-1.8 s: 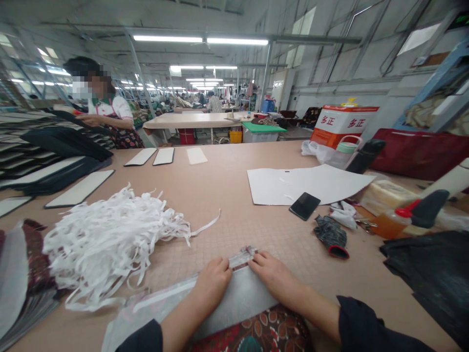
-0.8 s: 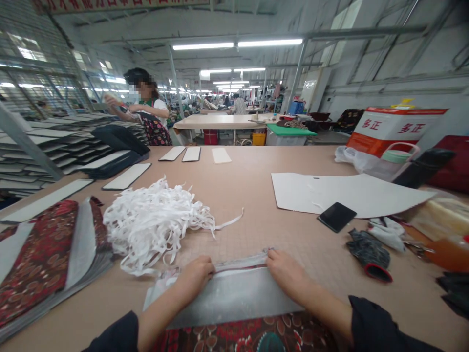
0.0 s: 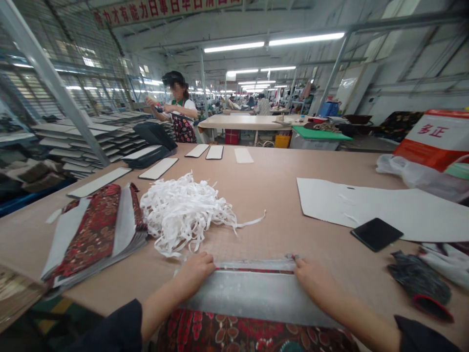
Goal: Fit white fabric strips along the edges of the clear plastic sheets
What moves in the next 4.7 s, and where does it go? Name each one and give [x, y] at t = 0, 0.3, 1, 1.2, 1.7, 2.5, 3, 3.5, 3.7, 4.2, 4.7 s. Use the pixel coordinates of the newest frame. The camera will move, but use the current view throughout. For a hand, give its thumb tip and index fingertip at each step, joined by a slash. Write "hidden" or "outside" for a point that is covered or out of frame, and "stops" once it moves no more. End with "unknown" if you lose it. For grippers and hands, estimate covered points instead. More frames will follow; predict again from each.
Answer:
red patterned fabric panel with translucent backing: [245, 308] [245, 311] [238, 314] [240, 314] [238, 314] [238, 314] [236, 315] [230, 314] stops
left hand: [211, 271]/[210, 276] [212, 277]/[212, 277] [200, 275]/[198, 277] [196, 277]/[200, 275] [192, 284]/[197, 281] [189, 283]/[194, 277] [185, 277]/[189, 272] [187, 283]/[195, 275] [188, 283]/[195, 275] [188, 281]/[195, 271] [189, 279]/[196, 269]
right hand: [303, 274]/[295, 280] [227, 280]/[223, 279] [209, 276]/[208, 279] [207, 271]/[206, 277] [198, 275]/[197, 278] [215, 271]/[212, 272] [200, 266]/[191, 264] [196, 262]/[194, 268] [196, 261]/[194, 266] stops

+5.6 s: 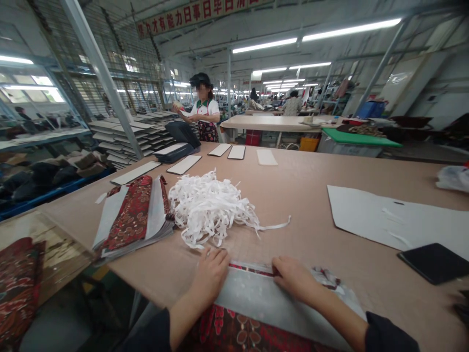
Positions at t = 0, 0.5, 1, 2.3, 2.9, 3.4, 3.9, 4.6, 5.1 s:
red patterned fabric panel with translucent backing: hidden [265, 308] [269, 306] [244, 286] [265, 305] stops
white fabric strip: hidden hidden hidden hidden hidden [233, 188] [404, 181] [279, 235] [261, 268]
left hand: [226, 266]/[233, 259] outside [243, 295]/[247, 295] [216, 270]/[219, 270] [211, 220]/[213, 203] [209, 222]/[211, 200] [205, 221]/[199, 201] [278, 227]/[274, 228] [217, 253]/[213, 257]
right hand: [280, 276]/[275, 274] [363, 347]/[334, 320] [263, 277]/[259, 274] [236, 266]/[226, 265] [254, 175]/[252, 179] [234, 192]/[234, 195] [407, 166]/[405, 162] [284, 245]/[283, 250] [303, 278]/[309, 293]

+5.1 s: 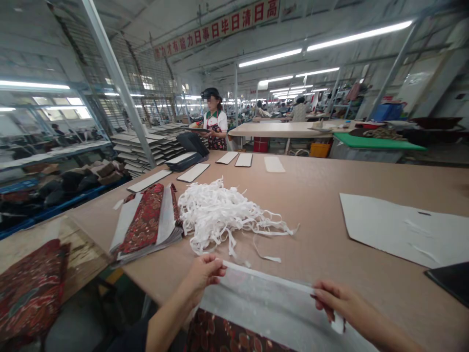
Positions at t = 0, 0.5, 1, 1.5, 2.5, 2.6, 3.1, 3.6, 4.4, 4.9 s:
white fabric strip: [267, 278] [264, 281] [279, 298] [242, 277] [273, 282] [273, 282] [274, 282] [273, 280] [269, 278] [269, 277]
left hand: [224, 260]/[220, 264] [219, 269]/[218, 274] [224, 265]/[219, 270] [233, 270]/[227, 275] [219, 269]/[219, 272] [219, 268]/[219, 272] [222, 274]/[229, 268] [228, 277]/[247, 272] [281, 291]/[290, 289] [285, 292]/[299, 286]
right hand: [312, 291]/[319, 308] [310, 288]/[309, 294] [353, 303]/[345, 305] [256, 287]/[253, 294] [326, 293]/[330, 305] [326, 294]/[329, 304] [331, 295]/[333, 304] [329, 293]/[330, 300] [359, 299]/[359, 304] [359, 298]/[360, 300]

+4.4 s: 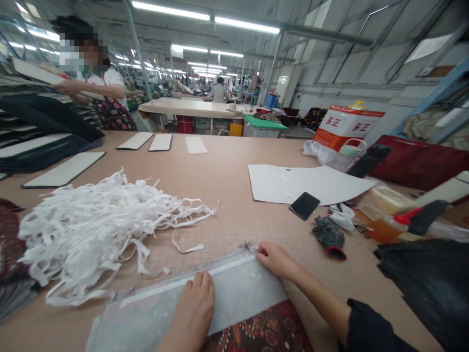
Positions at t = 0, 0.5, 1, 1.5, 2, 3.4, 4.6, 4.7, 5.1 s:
left hand: [201, 292]/[212, 280] [206, 290]/[219, 272] [159, 316]/[178, 291] [162, 292]/[174, 285] [254, 258]/[250, 256] [253, 263]/[257, 254] [243, 268]/[245, 265] [237, 270]/[239, 269] [204, 283]/[209, 282]
right hand: [261, 255]/[261, 259] [261, 254]/[261, 255] [257, 277]/[245, 270] [267, 260]/[264, 263] [265, 258]/[265, 255] [258, 249]/[257, 248] [258, 266]/[249, 262] [259, 267]/[250, 262] [258, 268]/[251, 266]

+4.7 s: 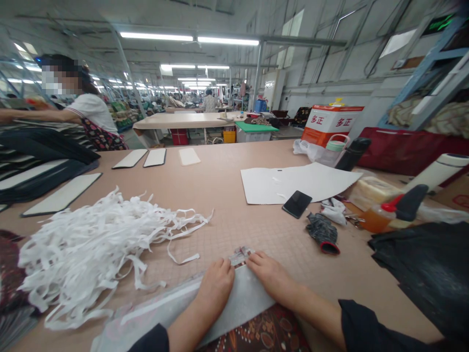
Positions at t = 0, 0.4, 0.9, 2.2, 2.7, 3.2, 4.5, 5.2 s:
red patterned fabric panel with translucent backing: [220, 315] [209, 321] [204, 331] outside outside outside outside outside
left hand: [232, 276]/[234, 274] [200, 292]/[204, 291] [161, 314]/[171, 312] outside/[117, 348] outside/[120, 343] outside/[116, 348] [108, 347]/[119, 338] [113, 345]/[124, 330]
right hand: [252, 270]/[244, 266] [252, 271]/[245, 270] [251, 277]/[235, 270] [133, 328]/[129, 339] [122, 348]/[121, 345] [153, 318]/[150, 321] [125, 320]/[119, 332] [123, 316]/[120, 324]

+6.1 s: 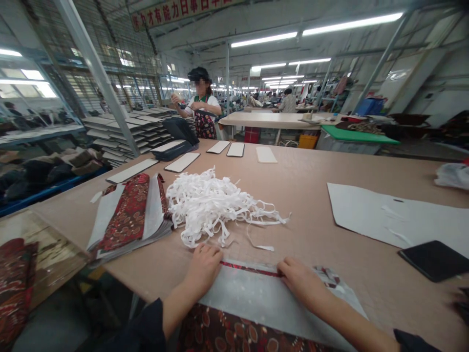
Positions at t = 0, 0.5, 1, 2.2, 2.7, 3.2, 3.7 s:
red patterned fabric panel with translucent backing: [256, 311] [271, 328] hidden hidden hidden hidden hidden
red patterned fabric panel with translucent backing: hidden [271, 281] [271, 281] [286, 296] [276, 269] stops
white fabric strip: hidden hidden hidden hidden [240, 195] [314, 186] [285, 192]
left hand: [219, 264]/[224, 261] [235, 288]/[242, 287] unknown
right hand: [284, 276]/[279, 278] [323, 317]/[309, 314] [296, 292]/[286, 286] [329, 276]/[317, 275] [243, 197]/[242, 196] [322, 171]/[324, 178] [314, 188]/[313, 195]

